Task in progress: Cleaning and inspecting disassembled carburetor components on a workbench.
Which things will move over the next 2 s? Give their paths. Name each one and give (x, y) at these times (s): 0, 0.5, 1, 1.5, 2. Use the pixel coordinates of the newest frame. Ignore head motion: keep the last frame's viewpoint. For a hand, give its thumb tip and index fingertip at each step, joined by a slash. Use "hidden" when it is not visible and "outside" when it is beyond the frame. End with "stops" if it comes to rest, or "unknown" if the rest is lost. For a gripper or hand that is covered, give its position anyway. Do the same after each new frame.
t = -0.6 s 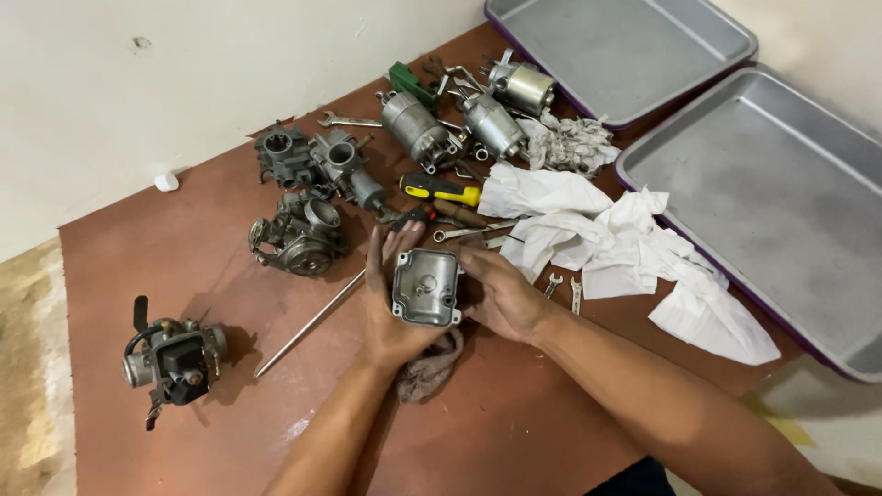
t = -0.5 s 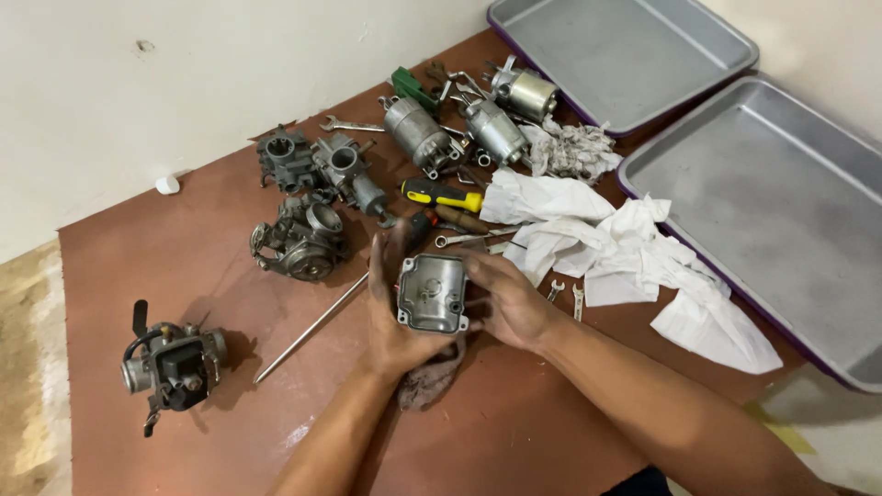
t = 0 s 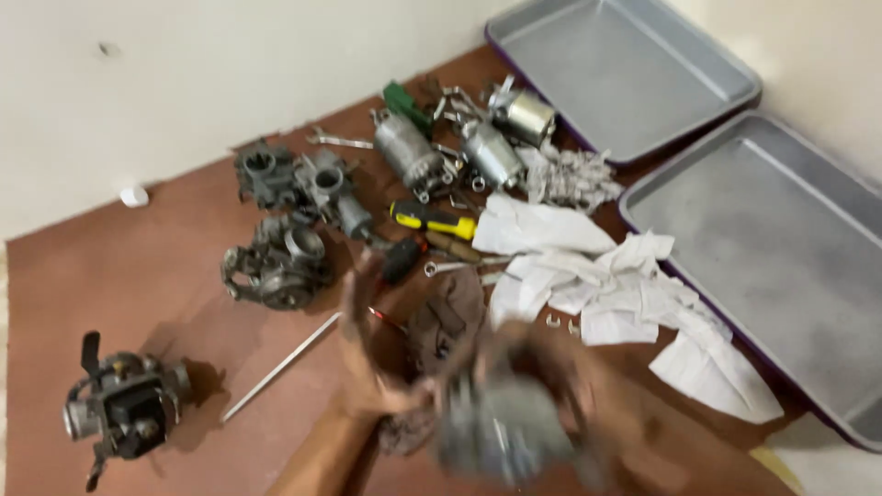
silver carburetor float bowl: (507, 430) (403, 319) (353, 356) (345, 366) (353, 349)
left hand: (436, 385)/(358, 274) (217, 342)/(165, 305) outside outside outside/(79, 365)
right hand: (604, 464)/(492, 386) (396, 370)/(387, 310) (363, 414)/(328, 363) (316, 400)/(288, 358) (189, 442)/(144, 359)

